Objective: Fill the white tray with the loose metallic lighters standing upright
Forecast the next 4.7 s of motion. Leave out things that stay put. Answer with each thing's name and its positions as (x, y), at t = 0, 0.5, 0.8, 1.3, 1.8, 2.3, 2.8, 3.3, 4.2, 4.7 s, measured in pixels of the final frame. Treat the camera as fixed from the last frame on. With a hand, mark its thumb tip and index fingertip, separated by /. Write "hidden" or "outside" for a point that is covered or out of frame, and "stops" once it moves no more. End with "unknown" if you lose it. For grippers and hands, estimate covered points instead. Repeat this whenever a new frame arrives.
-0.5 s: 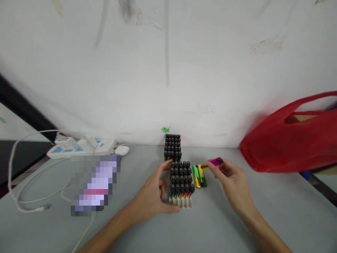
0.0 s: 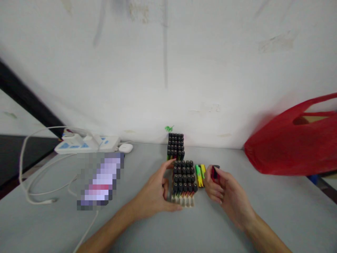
magenta metallic lighter: (214, 173) (209, 188) (209, 189) (211, 188) (211, 187) (207, 186) (207, 187) (208, 186) stops
left hand: (182, 211)/(175, 163) (183, 207)/(174, 162) (183, 207)/(174, 163) (183, 196)/(174, 164) (182, 199)/(173, 165) stops
right hand: (213, 167)/(210, 181) (207, 173)/(214, 201) (208, 175)/(214, 201) (208, 174)/(215, 199) (208, 174)/(215, 200) (205, 173)/(211, 197) (202, 179)/(210, 197) (204, 173)/(212, 197) (205, 173)/(212, 196) (207, 168)/(200, 187)

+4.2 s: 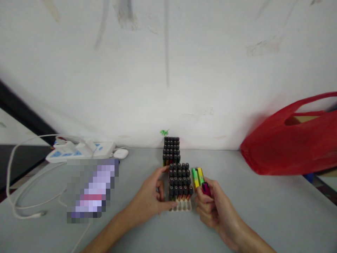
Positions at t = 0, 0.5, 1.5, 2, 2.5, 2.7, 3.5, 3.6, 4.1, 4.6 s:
magenta metallic lighter: (206, 190) (205, 189) (177, 216) (177, 210) (172, 205) stops
green-gold metallic lighter: (201, 176) (201, 176) (201, 176) (201, 176) (201, 176) (201, 176) (199, 178) (200, 175) (204, 175) (209, 173)
left hand: (179, 205)/(170, 170) (179, 207)/(171, 169) (182, 222)/(177, 169) (181, 223)/(176, 169) (179, 223)/(175, 168) (179, 224)/(175, 168) (178, 221)/(175, 168) (179, 224)/(177, 170) (179, 222)/(178, 170) (177, 222)/(175, 168)
right hand: (201, 178)/(210, 201) (203, 173)/(198, 192) (177, 229)/(174, 213) (177, 222)/(174, 202) (183, 215)/(174, 199) (187, 210)/(180, 200) (205, 179)/(199, 170) (207, 179)/(201, 170) (205, 177)/(207, 180) (211, 168)/(210, 168)

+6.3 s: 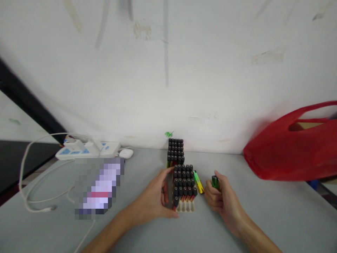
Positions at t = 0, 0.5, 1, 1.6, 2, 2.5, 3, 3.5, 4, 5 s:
green-gold metallic lighter: (215, 183) (215, 184) (214, 184) (215, 184) (214, 184) (213, 184) (216, 182) (198, 217) (184, 217) (181, 204)
right hand: (211, 171)/(219, 194) (209, 174)/(218, 194) (209, 172)/(216, 195) (209, 176)/(217, 195) (209, 174)/(217, 194) (210, 172)/(214, 194) (216, 171)/(208, 182) (195, 228)/(190, 209) (186, 227)/(181, 212) (204, 181)/(202, 175)

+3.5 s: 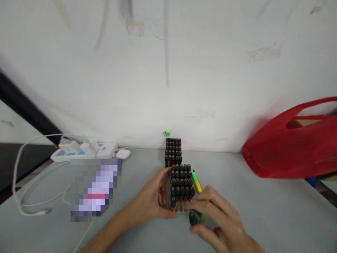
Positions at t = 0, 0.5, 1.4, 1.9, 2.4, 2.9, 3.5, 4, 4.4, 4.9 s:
green-gold metallic lighter: (196, 218) (182, 218) (178, 204) stops
green-gold metallic lighter: (197, 181) (197, 181) (197, 181) (197, 182) (204, 183) (210, 186) (207, 187) (212, 186) (208, 187) (207, 189)
right hand: (192, 229)/(187, 209) (183, 228)/(179, 212) (202, 180)/(200, 175) (197, 184)/(194, 182) (203, 184)/(200, 180) (207, 170)/(201, 187) (203, 177)/(210, 198) (206, 178)/(214, 196) (203, 177)/(210, 199) (202, 179)/(210, 200)

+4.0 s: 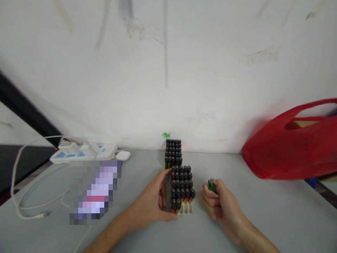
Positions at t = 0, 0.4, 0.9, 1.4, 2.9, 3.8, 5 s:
green-gold metallic lighter: (212, 187) (208, 189) (207, 190) (209, 191) (207, 191) (207, 191) (184, 210)
right hand: (207, 179)/(214, 198) (203, 178)/(210, 200) (202, 180)/(210, 201) (203, 182)/(211, 202) (202, 181)/(208, 202) (201, 179)/(207, 202) (185, 218)/(184, 205)

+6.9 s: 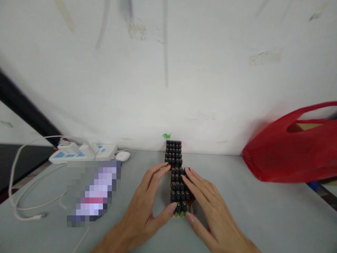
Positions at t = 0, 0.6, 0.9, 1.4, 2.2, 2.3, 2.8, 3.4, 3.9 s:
left hand: (174, 202)/(172, 169) (176, 207)/(183, 178) (177, 207)/(183, 178) (167, 235)/(182, 195) (171, 230)/(179, 188) (174, 230)/(182, 187) (177, 220)/(179, 175) (174, 202)/(174, 166) (178, 213)/(183, 176)
right hand: (189, 211)/(185, 179) (193, 205)/(186, 179) (193, 206)/(185, 181) (198, 205)/(185, 187) (199, 212)/(185, 193) (196, 210)/(184, 189) (193, 209)/(184, 181) (195, 205)/(186, 181) (192, 207)/(185, 180)

